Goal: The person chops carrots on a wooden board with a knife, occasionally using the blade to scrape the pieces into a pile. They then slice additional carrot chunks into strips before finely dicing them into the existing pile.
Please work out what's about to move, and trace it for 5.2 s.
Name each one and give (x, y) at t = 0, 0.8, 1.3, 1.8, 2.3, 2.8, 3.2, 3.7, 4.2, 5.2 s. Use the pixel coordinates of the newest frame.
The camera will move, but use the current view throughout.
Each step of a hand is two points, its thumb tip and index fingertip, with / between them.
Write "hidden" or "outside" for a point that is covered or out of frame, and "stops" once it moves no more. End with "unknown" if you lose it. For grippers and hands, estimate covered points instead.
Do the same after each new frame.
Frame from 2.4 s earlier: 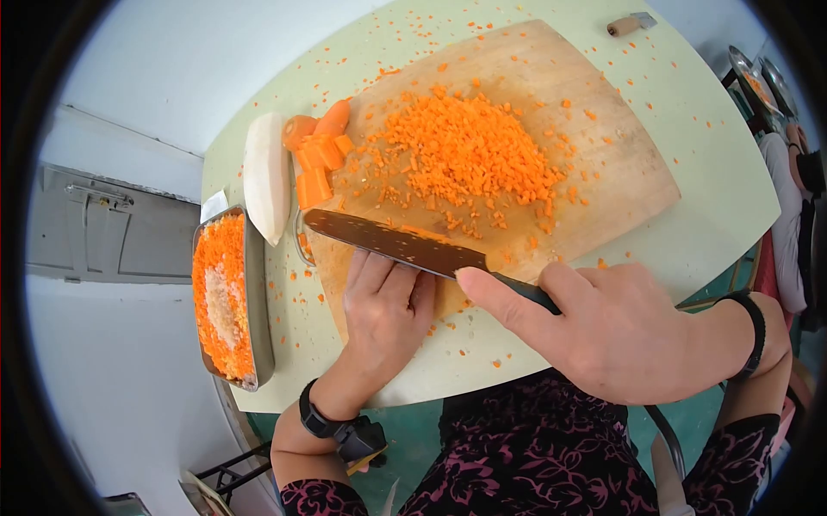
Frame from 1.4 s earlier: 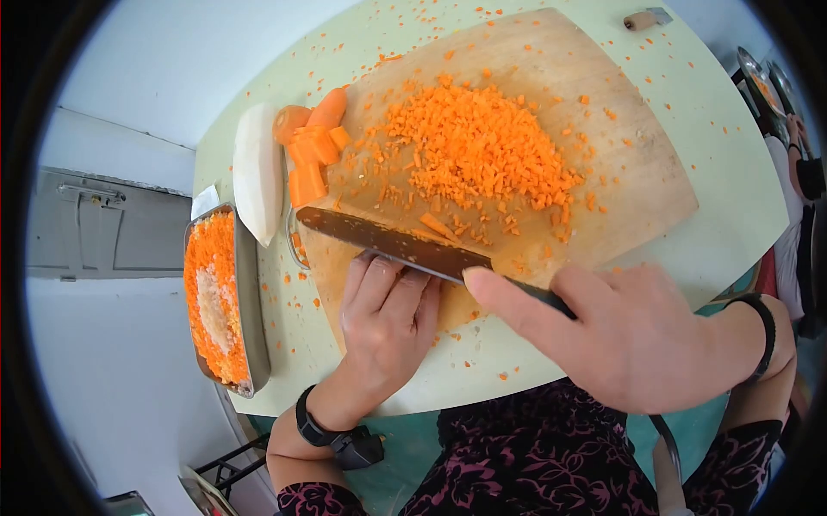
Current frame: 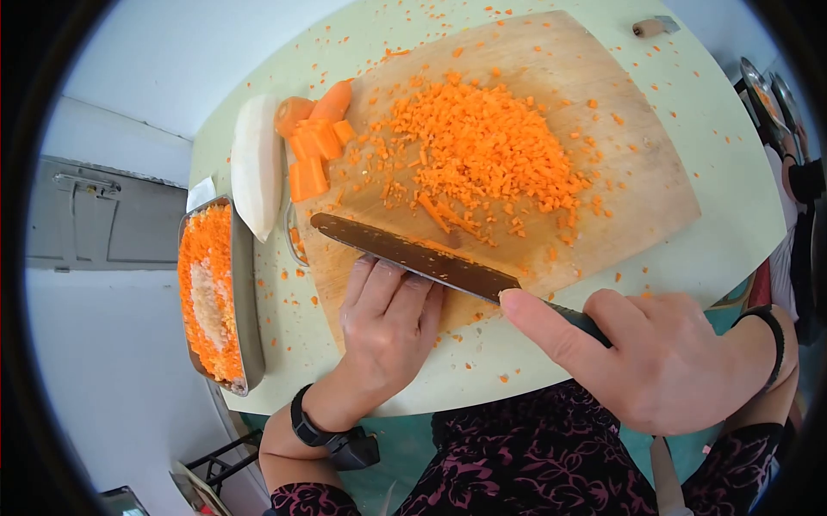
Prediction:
black kitchen knife with teal handle: (463, 273) (447, 270) (419, 249) (409, 261) (439, 284) (407, 228) (443, 290) (422, 235) (422, 276) (376, 283)
bunch of carrot slices and strips: (424, 253) (420, 254) (422, 257) (418, 261) (421, 260) (421, 264) (418, 263) (418, 266) (420, 267) (407, 268)
left hand: (426, 280)/(432, 264) (420, 280)/(428, 272) (424, 286)/(428, 272) (421, 289)/(427, 276) (421, 294)/(428, 276) (421, 294)/(425, 278) (419, 295)/(428, 285) (424, 299)/(424, 278) (420, 308)/(423, 275) (421, 308)/(420, 284)
right hand: (598, 360)/(524, 309) (600, 344)/(515, 296) (563, 313)/(488, 261) (557, 337)/(467, 283) (584, 350)/(503, 310) (514, 298)/(449, 243) (596, 356)/(510, 313) (544, 302)/(472, 244) (572, 339)/(490, 292) (523, 335)/(446, 286)

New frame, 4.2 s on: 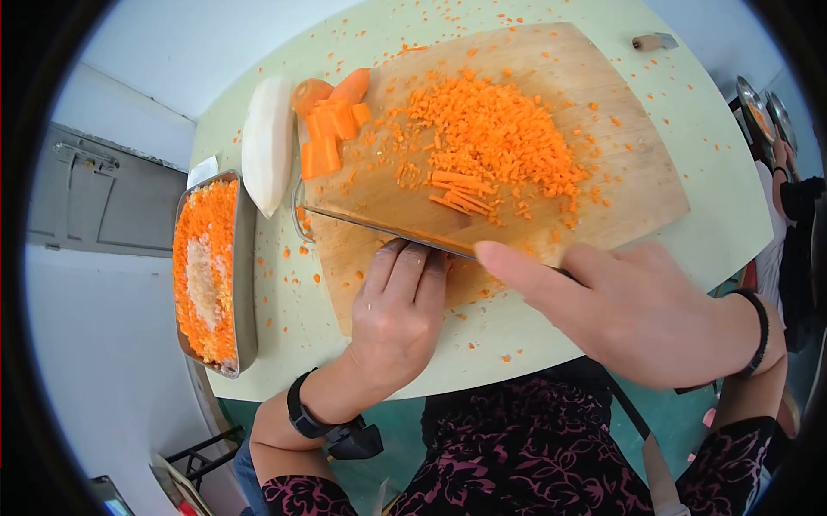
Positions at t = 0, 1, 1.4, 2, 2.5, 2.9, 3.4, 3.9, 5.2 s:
black kitchen knife with teal handle: (439, 244) (397, 246) (421, 184) (463, 145) (481, 140) (462, 169) (427, 215) (426, 261) (417, 267)
bunch of carrot slices and strips: (430, 244) (419, 245) (433, 228) (453, 203) (444, 207) (432, 231) (421, 235) (434, 246) (441, 247)
left hand: (427, 285)/(434, 251) (429, 284)/(430, 259) (431, 275)/(434, 262) (411, 231)/(409, 209) (412, 226)/(410, 215) (406, 237)/(415, 228) (409, 242)/(410, 232) (407, 261)/(411, 261) (410, 266)/(413, 261)
right hand: (578, 311)/(505, 258) (533, 305)/(466, 250) (478, 229)/(459, 164) (527, 206)/(502, 144) (539, 193)/(512, 137) (529, 221)/(504, 167) (523, 253)/(492, 194) (518, 298)/(488, 244) (529, 303)/(491, 248)

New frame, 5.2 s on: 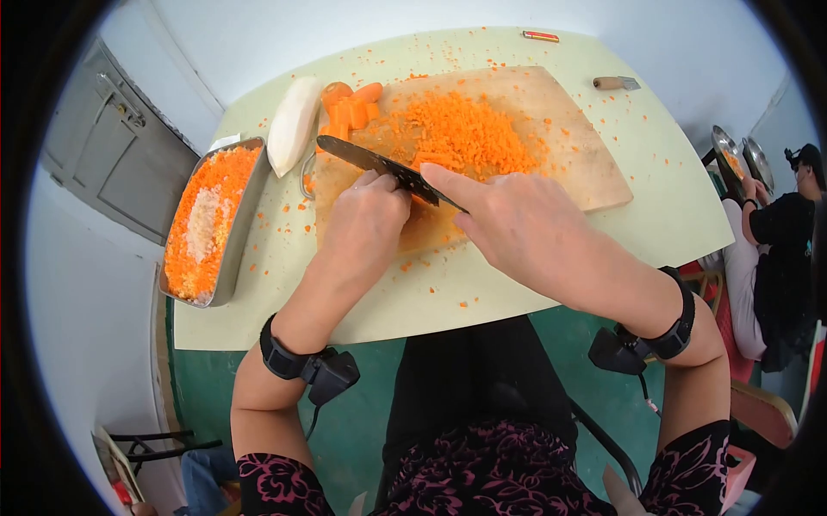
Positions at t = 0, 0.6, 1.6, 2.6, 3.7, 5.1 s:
black kitchen knife with teal handle: (398, 174) (408, 138) (440, 111) (513, 85) (501, 100) (496, 92)
bunch of carrot slices and strips: (416, 196) (438, 169) (438, 169) (441, 164) (415, 173) (412, 185)
left hand: (390, 209)/(393, 207) (392, 203)/(397, 196) (345, 81)/(413, 93) (430, 177)/(450, 152) (415, 188)/(403, 161) (416, 201)/(399, 176)
right hand: (478, 212)/(451, 170) (453, 172)/(441, 128) (490, 132)/(473, 128) (523, 100)/(522, 111) (508, 120)/(506, 122) (516, 129)/(510, 122)

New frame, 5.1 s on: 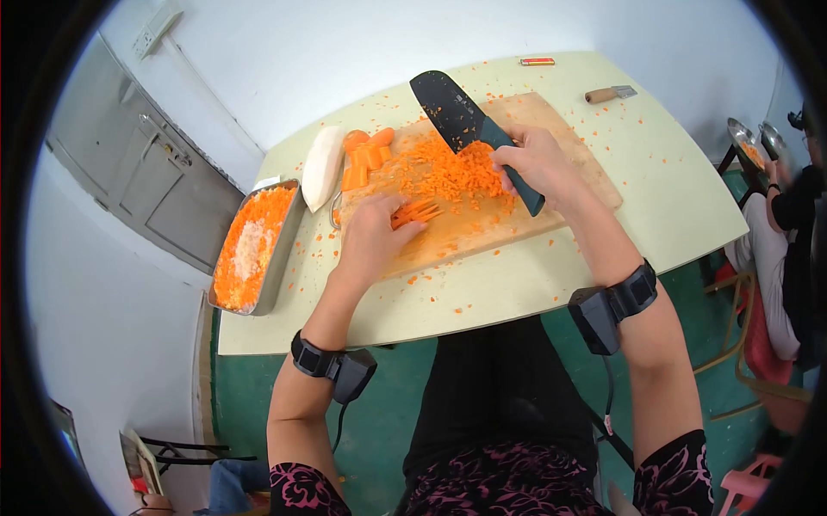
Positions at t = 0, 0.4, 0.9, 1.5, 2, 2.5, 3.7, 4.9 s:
black kitchen knife with teal handle: (472, 126) (450, 138) (429, 200) (429, 206) (421, 194) (427, 203) (420, 207) (431, 210)
right hand: (493, 155)/(489, 151) (489, 174)/(480, 158) (485, 242)/(466, 196) (486, 244)/(465, 206) (482, 241)/(464, 199) (486, 243)/(464, 200) (477, 249)/(458, 207) (494, 249)/(473, 207)

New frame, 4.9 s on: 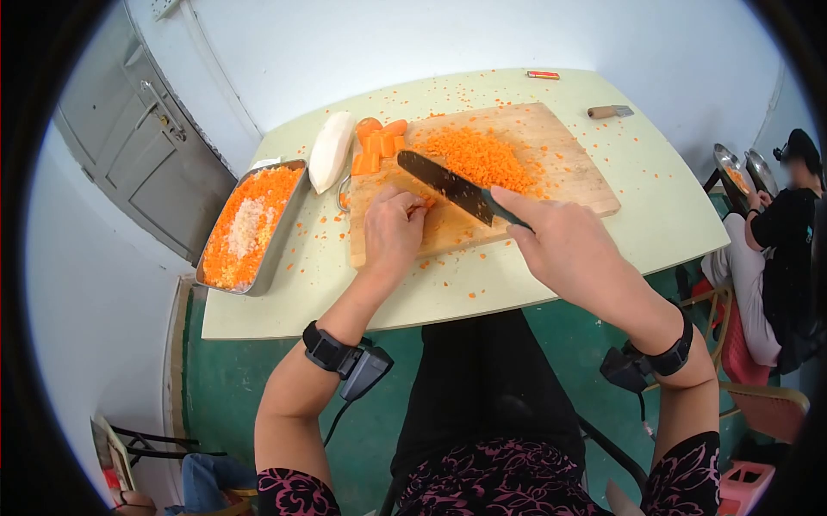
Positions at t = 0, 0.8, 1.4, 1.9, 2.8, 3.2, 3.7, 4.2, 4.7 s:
black kitchen knife with teal handle: (463, 192) (449, 200) (445, 198) (444, 199) (450, 185) (443, 198) (433, 184) (437, 181) (441, 191)
right hand: (520, 233)/(502, 194) (506, 242)/(488, 202) (502, 238)/(487, 197) (498, 240)/(483, 203) (506, 229)/(495, 191) (502, 235)/(487, 195) (497, 233)/(477, 190) (494, 225)/(480, 186) (499, 231)/(483, 192)

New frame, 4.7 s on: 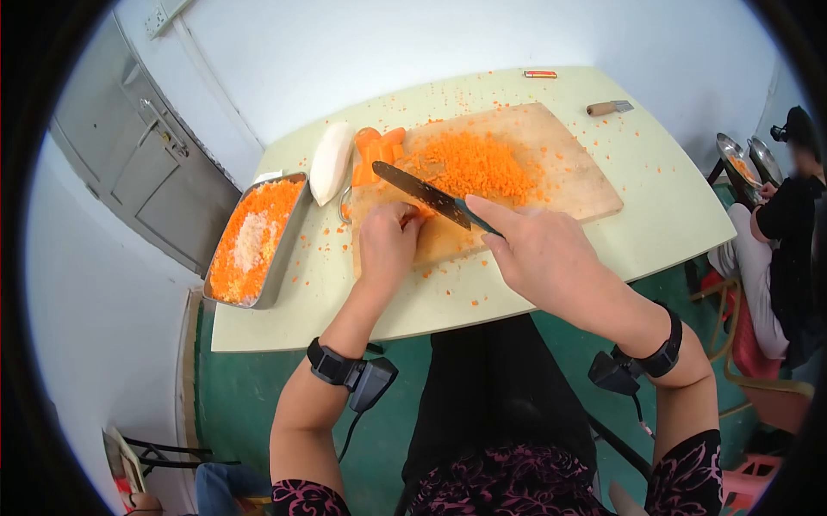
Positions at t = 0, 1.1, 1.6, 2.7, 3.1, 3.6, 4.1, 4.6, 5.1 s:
black kitchen knife with teal handle: (438, 200) (432, 202) (430, 206) (422, 198) (420, 208) (421, 203) (422, 190) (417, 196) (417, 194)
right hand: (498, 238)/(480, 199) (488, 233)/(471, 198) (491, 237)/(472, 200) (477, 238)/(465, 200) (479, 242)/(463, 206) (474, 237)/(462, 201) (480, 230)/(476, 193) (472, 237)/(466, 197) (472, 231)/(457, 195)

